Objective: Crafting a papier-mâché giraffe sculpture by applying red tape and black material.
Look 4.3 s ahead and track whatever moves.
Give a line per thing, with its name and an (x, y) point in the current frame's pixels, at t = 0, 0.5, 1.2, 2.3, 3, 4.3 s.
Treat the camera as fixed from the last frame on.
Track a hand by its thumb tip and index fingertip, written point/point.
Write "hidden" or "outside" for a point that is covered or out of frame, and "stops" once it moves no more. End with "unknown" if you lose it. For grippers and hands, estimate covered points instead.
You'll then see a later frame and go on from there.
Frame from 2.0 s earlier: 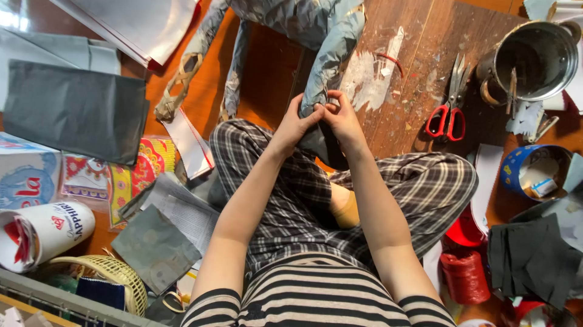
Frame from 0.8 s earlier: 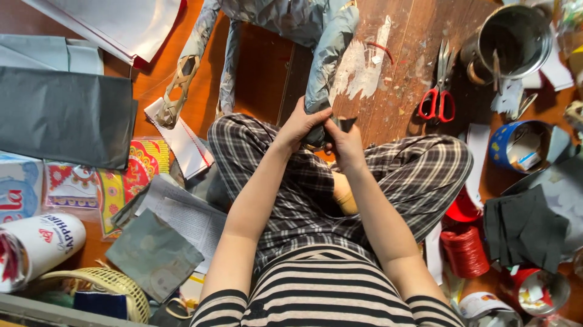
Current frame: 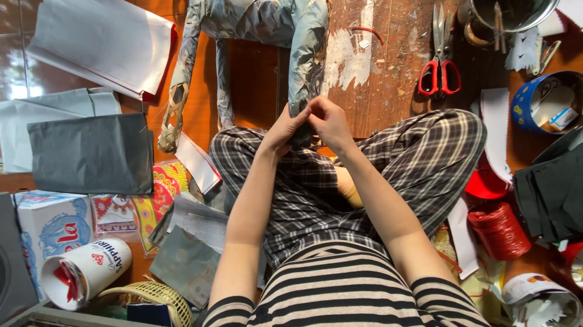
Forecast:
papier-mâché giraffe on woven bamboo frame: (255, 20) (250, 18) (250, 30) (267, 11) (268, 6) (247, 16)
small black paper piece: (302, 134) (299, 130) (284, 142) (312, 139) (313, 140) hidden
red paper strip with white back: (496, 132) (496, 132) (493, 121) (553, 16) (504, 84) (324, 115)
left hand: (315, 107)/(307, 100) (311, 108)/(301, 103) (288, 116)/(287, 114) (314, 112)/(313, 110) (317, 112)/(315, 113) (277, 110)/(280, 116)
right hand: (303, 114)/(304, 111) (294, 133)/(310, 92) (488, 122)/(493, 124) outside (489, 4)/outside (330, 128)/(315, 140)

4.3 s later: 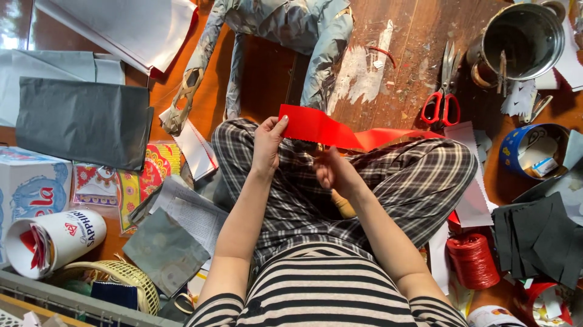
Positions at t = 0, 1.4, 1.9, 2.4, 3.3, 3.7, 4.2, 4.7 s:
papier-mâché giraffe on woven bamboo frame: (278, 20) (283, 27) (285, 29) (283, 21) (278, 19) (281, 23) (281, 23) (281, 17)
red paper strip with white back: (332, 132) (360, 127) (360, 123) (363, 121) (375, 103) (365, 114) (350, 115) (350, 109)
left hand: (286, 117)/(287, 122) (328, 131)/(307, 114) (308, 118)/(312, 111) (309, 126)/(273, 97) (329, 111)/(307, 97) (325, 122)/(305, 99) (322, 129)/(305, 98) (323, 113)/(291, 86)
right hand: (334, 144)/(316, 153) (337, 136)/(333, 155) (305, 108)/(331, 101) (313, 104)/(310, 107) (332, 111)/(333, 116) (363, 112)/(367, 112) (306, 104)/(307, 114) (310, 98)/(312, 102)

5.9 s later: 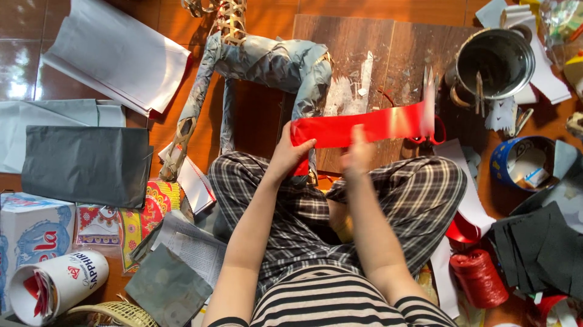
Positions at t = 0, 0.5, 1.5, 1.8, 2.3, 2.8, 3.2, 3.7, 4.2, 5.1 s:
papier-mâché giraffe on woven bamboo frame: (267, 64) (273, 61) (269, 60) (270, 60) (267, 66) (267, 64) (268, 67) (269, 66) (282, 63) (280, 64)
red paper strip with white back: (351, 129) (346, 129) (331, 114) (337, 121) (334, 127) (317, 128) (310, 137) (308, 140) (314, 151) (318, 140)
wooden glue stick: (479, 94) (479, 94) (479, 94) (479, 94) (479, 94) (479, 94) (479, 94) (479, 94) (519, 93) (475, 99)
left hand: (319, 140)/(298, 119) (319, 141)/(301, 122) (357, 132)/(357, 88) (319, 120)/(311, 109) (322, 136)/(299, 114) (320, 134)/(297, 112) (327, 146)/(303, 112) (300, 97)/(276, 63) (328, 104)/(326, 84) (319, 93)/(325, 79)
right hand: (356, 123)/(359, 126) (325, 141)/(321, 125) (329, 115)/(340, 113) (333, 115)/(333, 119) (387, 123)/(390, 129) (331, 92)/(338, 107) (318, 87)/(305, 109) (324, 96)/(306, 100) (487, 105)/(487, 109) (450, 124)/(457, 118)

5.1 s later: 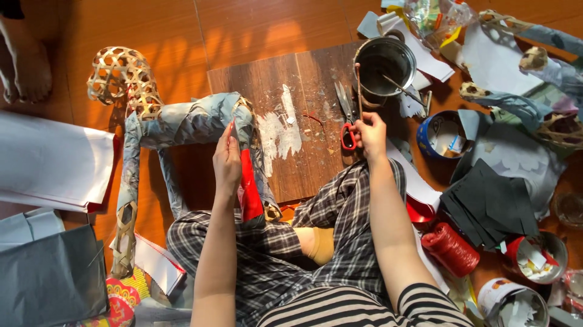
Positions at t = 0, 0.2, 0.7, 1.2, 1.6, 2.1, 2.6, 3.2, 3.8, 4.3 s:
papier-mâché giraffe on woven bamboo frame: (187, 124) (183, 122) (191, 127) (189, 126) (192, 125) (192, 123) (192, 123) (202, 125) (194, 127) (185, 145)
red paper strip with white back: (249, 177) (247, 178) (260, 182) (260, 181) (260, 181) (259, 172) (262, 169) (262, 164) (259, 168) (248, 182)
wooden glue stick: (360, 98) (358, 98) (268, 169) (261, 162) (301, 124) (375, 101) stops
left hand: (233, 137)/(233, 123) (220, 143)/(220, 127) (233, 150)/(228, 130) (243, 161)/(230, 131) (243, 163)/(231, 130) (212, 148)/(235, 130) (246, 161)/(222, 145) (270, 173)/(248, 154) (271, 173)/(245, 151) (129, 263)/(100, 269)
right hand: (358, 121)/(361, 115) (364, 120)/(358, 119) (300, 173)/(291, 165) (305, 165)/(300, 161) (324, 125)/(318, 126) (328, 122)/(328, 114) (267, 132)/(266, 136) (273, 132)/(271, 136) (259, 112)/(274, 107) (263, 202)/(260, 209)

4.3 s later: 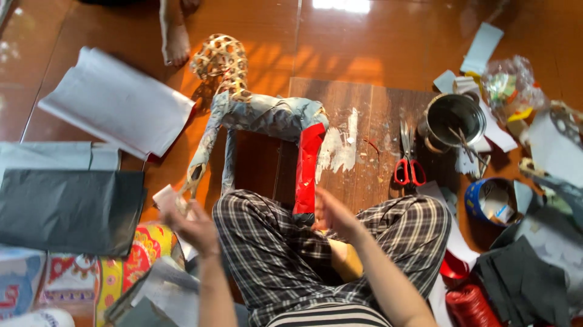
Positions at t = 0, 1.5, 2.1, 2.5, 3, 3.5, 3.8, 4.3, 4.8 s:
papier-mâché giraffe on woven bamboo frame: (268, 117) (284, 64) (290, 63) stops
small black paper piece: (303, 219) (348, 129) (353, 133) stops
red paper strip with white back: (307, 168) (340, 87) (348, 90) stops
red-handled scissors: (407, 158) (407, 158) (399, 132) (396, 126) (395, 133) (313, 139) (290, 123) (360, 124) (390, 137)
left hand: (190, 197)/(167, 192) (245, 144)/(249, 135) (234, 148)/(232, 138) (241, 132)/(234, 124) (242, 127)/(240, 122) (243, 123)/(241, 118) (247, 121)/(247, 117) (209, 153)/(208, 149) (220, 165)/(219, 160)
right hand: (317, 188)/(307, 197) (364, 127)/(363, 113) (385, 152)/(396, 148) (391, 144)/(404, 134) (387, 153)/(406, 135) (327, 150)/(323, 136) (308, 128)/(303, 119) (349, 133)/(356, 120) (389, 143)/(396, 134)

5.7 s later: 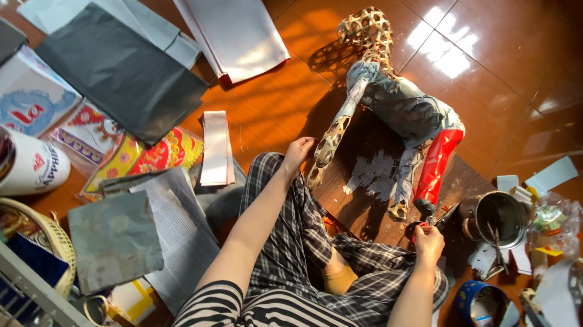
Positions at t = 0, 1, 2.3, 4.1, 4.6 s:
papier-mâché giraffe on woven bamboo frame: (399, 107) (405, 118) (398, 122) (397, 115) (397, 115)
small black paper piece: (424, 207) (426, 218) (415, 217) stops
red paper strip with white back: (435, 165) (439, 177) (428, 175) stops
left hand: (313, 139)/(316, 139) (343, 155)/(340, 143) (291, 166)/(293, 161) (297, 160)/(300, 149) (298, 160)/(301, 151)
right hand: (417, 226)/(420, 227) (447, 213)/(443, 199) outside unknown

